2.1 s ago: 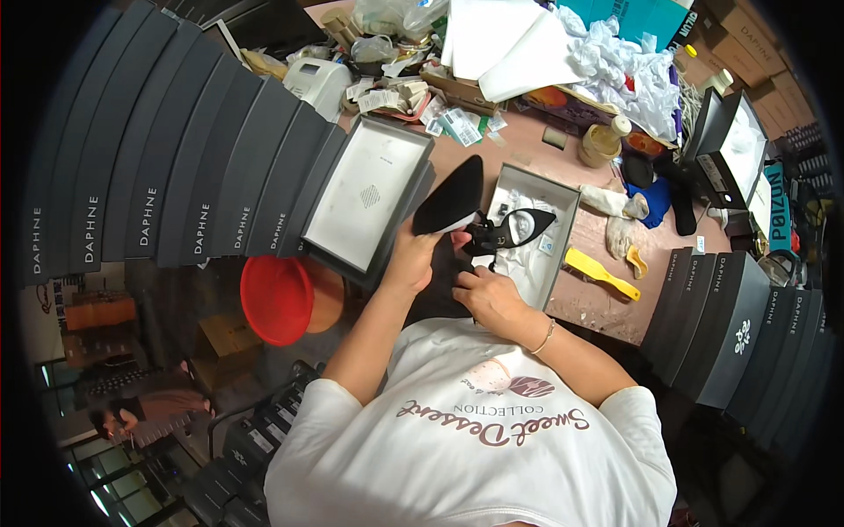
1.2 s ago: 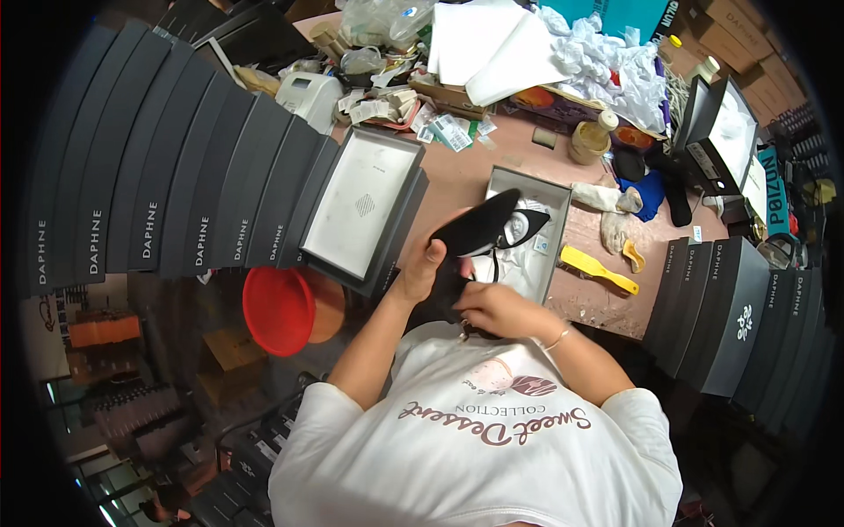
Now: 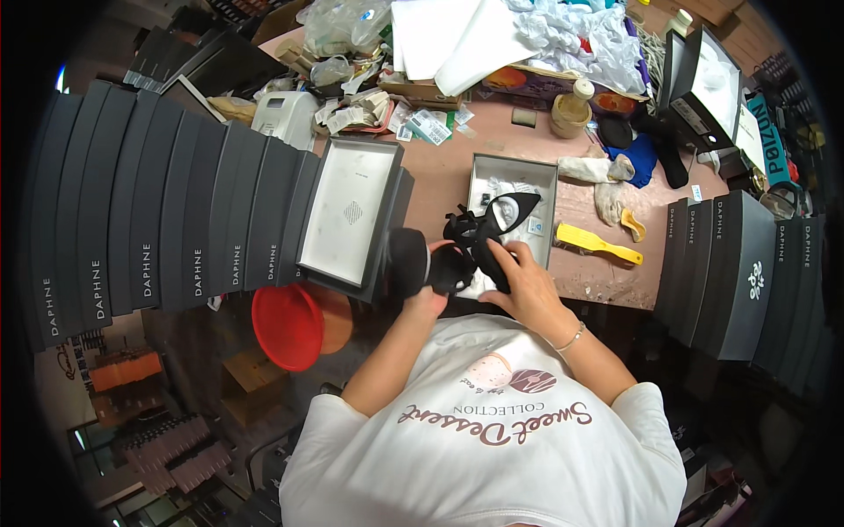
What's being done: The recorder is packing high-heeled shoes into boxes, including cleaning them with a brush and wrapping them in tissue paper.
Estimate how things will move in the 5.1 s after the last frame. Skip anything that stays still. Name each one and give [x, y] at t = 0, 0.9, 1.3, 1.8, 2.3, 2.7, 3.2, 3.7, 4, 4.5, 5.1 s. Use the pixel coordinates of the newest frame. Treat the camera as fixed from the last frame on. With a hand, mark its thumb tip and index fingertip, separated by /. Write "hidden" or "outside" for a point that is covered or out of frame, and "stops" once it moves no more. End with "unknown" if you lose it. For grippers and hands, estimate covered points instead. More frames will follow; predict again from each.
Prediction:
black high-heeled shoe: [429, 266] [403, 261] [469, 246] [496, 245] [471, 259] [499, 217] [500, 220] [486, 242] [485, 247] [473, 241] [483, 247]
black wiping cloth: [492, 263] [449, 249] [488, 270] [538, 255] [576, 243] [614, 133] [525, 212] [583, 156] [558, 151] [526, 132] [570, 143]
bottle with white cap: [571, 112] [571, 112] [571, 112] [571, 112] [571, 112] [571, 112] [571, 112] [572, 115] [536, 109] [480, 96] [480, 96]
round black tin: [615, 132] [615, 132] [615, 132] [615, 132] [615, 132] [615, 132] [615, 132] [615, 132] [615, 132] [615, 132] [547, 125]
left hand: [412, 240]/[450, 242] [388, 216]/[429, 220] [412, 226]/[425, 212] [455, 290]/[453, 237] [458, 266]/[481, 268] [507, 245]/[514, 248] [523, 264]/[520, 262] [498, 286]/[500, 278] [495, 293]/[498, 285] [486, 281]/[489, 279] [493, 284]/[495, 283]
right hand: [488, 295]/[495, 241] [453, 290]/[442, 270] [461, 281]/[475, 242] [476, 286]/[474, 258] [579, 251]/[578, 236] [619, 135]/[626, 125] [519, 226]/[521, 214] [577, 146]/[593, 116] [544, 141]/[551, 110] [530, 122]/[542, 102] [571, 135]/[577, 124]

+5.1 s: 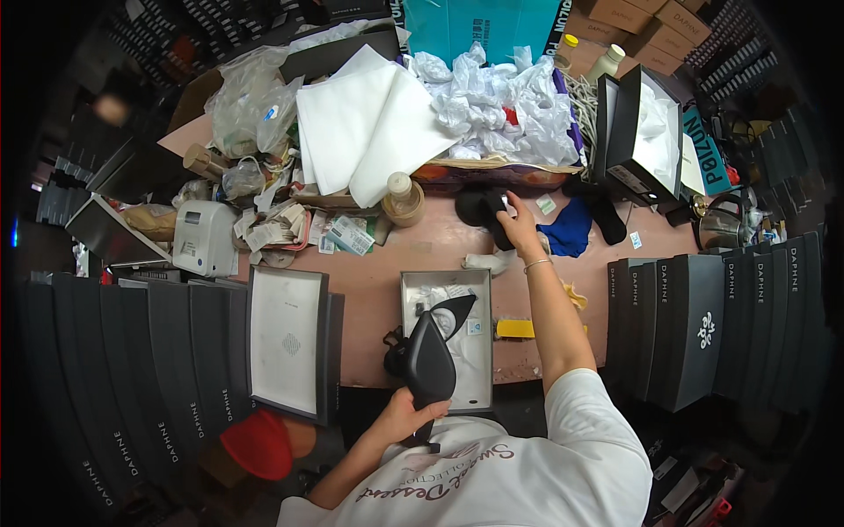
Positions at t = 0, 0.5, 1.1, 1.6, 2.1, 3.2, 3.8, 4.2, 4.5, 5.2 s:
black high-heeled shoe: [427, 373] [426, 373] [424, 378] [407, 368] [409, 391] [283, 351] stops
black high-heeled shoe: [447, 318] [447, 318] [447, 318] [447, 318] [447, 318] [429, 321] [430, 415] [448, 415] [452, 401] [444, 388]
black wiping cloth: [500, 221] [498, 290] [408, 311] [417, 395] [420, 402] [537, 327] [411, 341] [473, 295] [540, 236] [540, 236]
yellow brush: [525, 329] [525, 329] [525, 329] [525, 329] [525, 329] [525, 329] [525, 329] [525, 329] [525, 329] [546, 332]
left hand: [444, 404]/[445, 399] [447, 403]/[447, 397] [458, 408]/[452, 404] [356, 371]/[416, 354] [373, 391]/[427, 377] [415, 343]/[425, 321] [441, 418]/[438, 411] [447, 427]/[446, 421] [450, 412]/[448, 407] [455, 396]/[450, 393]
right hand: [501, 215]/[506, 198] [501, 304]/[505, 286] [415, 334]/[421, 328] [419, 398]/[412, 386] [428, 405]/[414, 403] [542, 329]/[541, 314] [423, 376]/[429, 371] [474, 284]/[478, 279] [556, 241]/[564, 232] [539, 335]/[535, 311]

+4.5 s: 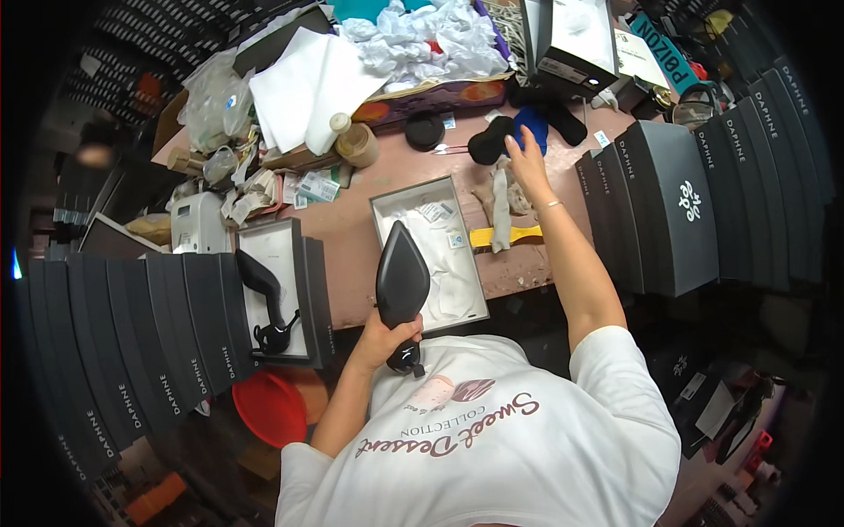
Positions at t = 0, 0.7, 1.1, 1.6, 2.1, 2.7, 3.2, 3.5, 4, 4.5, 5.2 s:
black high-heeled shoe: [401, 292] [400, 283] [410, 299] [389, 301] [337, 293] [318, 311] [354, 345] [352, 373] [346, 361] [344, 308] [363, 265]
yellow brush: [509, 235] [514, 237] [513, 180] [467, 200] [535, 215] stops
white tissue wrapper: [443, 270] [443, 270] [443, 270] [443, 270] [443, 270] [443, 270] [443, 270] [431, 258] [432, 249] [390, 326] [415, 254]
left hand: [420, 322]/[419, 318] [423, 304]/[420, 303] [429, 326]/[425, 312] [406, 326]/[411, 313] [287, 275]/[326, 256] [283, 317]/[328, 284] [348, 335]/[353, 330] [344, 355]/[351, 353] [353, 348]/[358, 335] [359, 294]/[356, 288] [381, 249]/[377, 235]
right hand: [508, 145]/[516, 138] [505, 235]/[498, 214] [487, 219]/[457, 193] [454, 229]/[436, 207] [544, 240]/[544, 216] [402, 311]/[386, 312] [389, 368]/[385, 342] [447, 286]/[443, 279] [454, 236]/[451, 230] [391, 296]/[392, 290] [435, 195]/[429, 200]

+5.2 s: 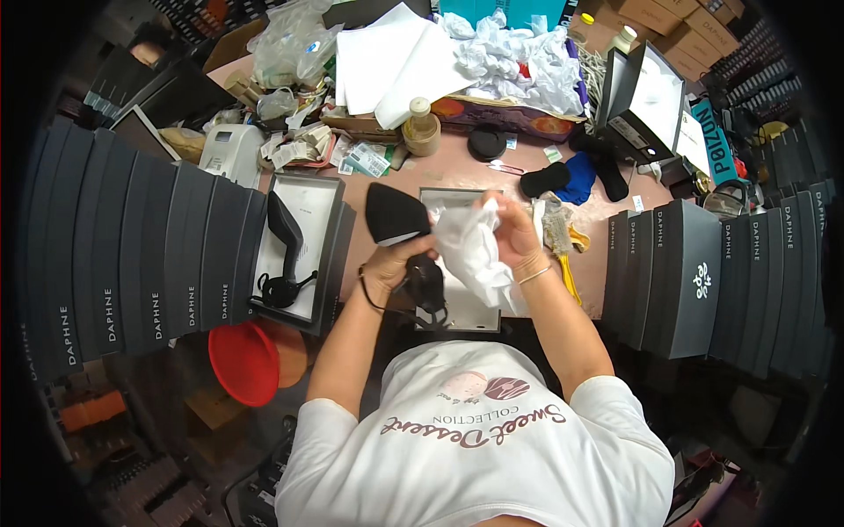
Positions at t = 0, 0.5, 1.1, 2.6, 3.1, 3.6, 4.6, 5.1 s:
black high-heeled shoe: [407, 245] [389, 232] [313, 230] [376, 224] [358, 237] [321, 258] [381, 232] [381, 232]
white tissue wrapper: [472, 250] [457, 225] [414, 211] [444, 219] [437, 236] [356, 204] [380, 225] [380, 225]
bunch of tags and small packets: [469, 223] [469, 223] [469, 223] [469, 223] [469, 223] [469, 223] [465, 238] [465, 252]
left hand: [429, 236]/[427, 222] [394, 225]/[399, 202] [333, 210]/[340, 211] [394, 206]/[399, 200] [381, 225]/[386, 203] [341, 247]/[338, 218] [447, 243]/[453, 237] [463, 231]/[469, 230]
right hand: [499, 204]/[491, 206] [509, 198]/[512, 195] [478, 273]/[481, 261] [479, 272]/[481, 256] [492, 229]/[494, 215] [470, 244]/[472, 225] [442, 295]/[448, 279] [452, 297]/[460, 288]

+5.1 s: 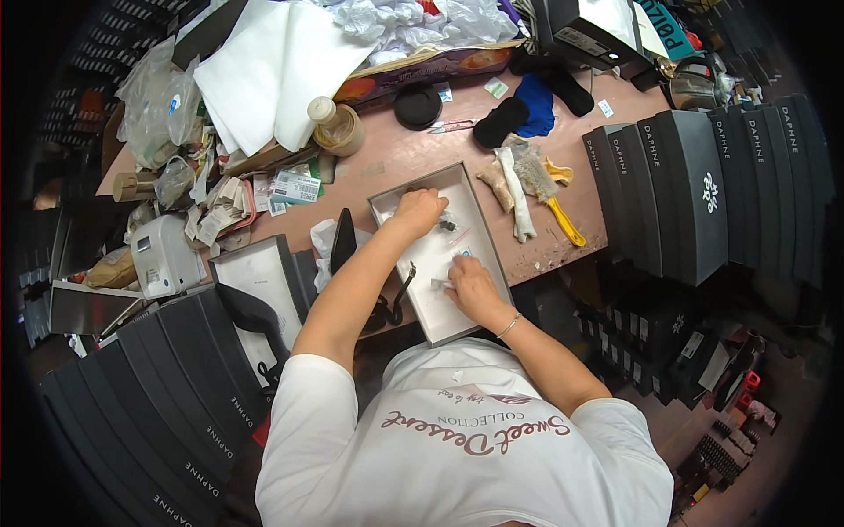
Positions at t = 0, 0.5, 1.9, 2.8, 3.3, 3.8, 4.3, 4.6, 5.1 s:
black high-heeled shoe: [346, 257] [346, 257] [346, 257] [346, 257] [346, 257] [346, 257] [348, 252] [350, 288] [487, 292]
white tissue wrapper: [327, 248] [327, 248] [327, 248] [327, 248] [327, 248] [327, 248] [327, 248] [327, 248] [366, 291]
open gray shoebox: [440, 253] [440, 253] [440, 253] [556, 287] [457, 241] stops
bunch of tags and small packets: [443, 237] [439, 242] [423, 306] [381, 277] [354, 288] [461, 222] stops
left hand: [431, 213]/[437, 209] [422, 220]/[430, 210] [389, 316]/[407, 291] [371, 280]/[373, 263] [346, 301]/[347, 282] [370, 267]/[368, 242] [347, 270]/[329, 257] [358, 302]/[348, 286] [383, 301]/[361, 280]
right hand: [451, 290]/[454, 278] [457, 262]/[459, 251] [426, 341]/[422, 317] [585, 361]/[574, 343] [500, 334]/[504, 325] [471, 344]/[468, 325] [431, 368]/[424, 348] [398, 354]/[401, 294] [484, 338]/[486, 288]

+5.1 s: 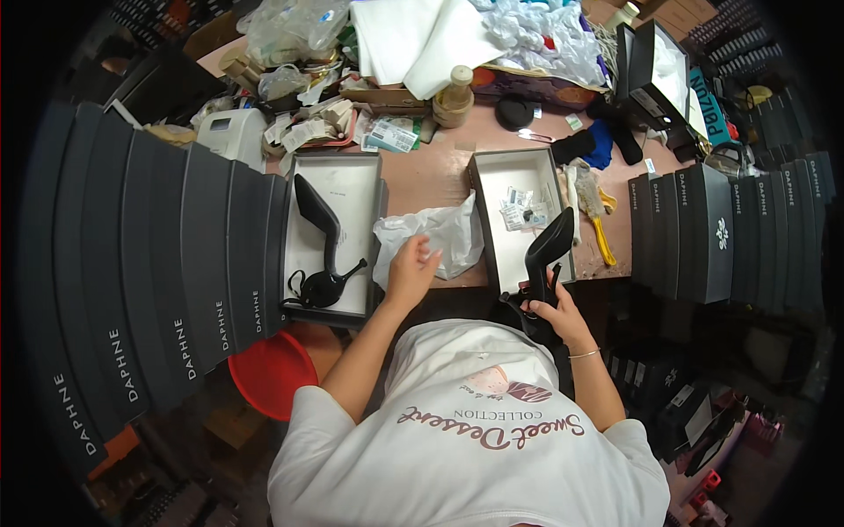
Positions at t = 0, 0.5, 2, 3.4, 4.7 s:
black high-heeled shoe: [539, 267] [521, 284] [542, 257] [593, 238] [531, 192]
white tissue wrapper: [430, 240] [458, 206] [609, 282] [645, 263] [534, 180]
left hand: [442, 254]/[426, 231] [467, 221]/[468, 211] [490, 325]/[522, 315] [544, 209]/[542, 186] [519, 241]/[521, 237]
right hand: [529, 306]/[536, 268] [540, 298]/[499, 279] [519, 252]/[508, 227] [572, 244]/[546, 226] [530, 215]/[541, 194]

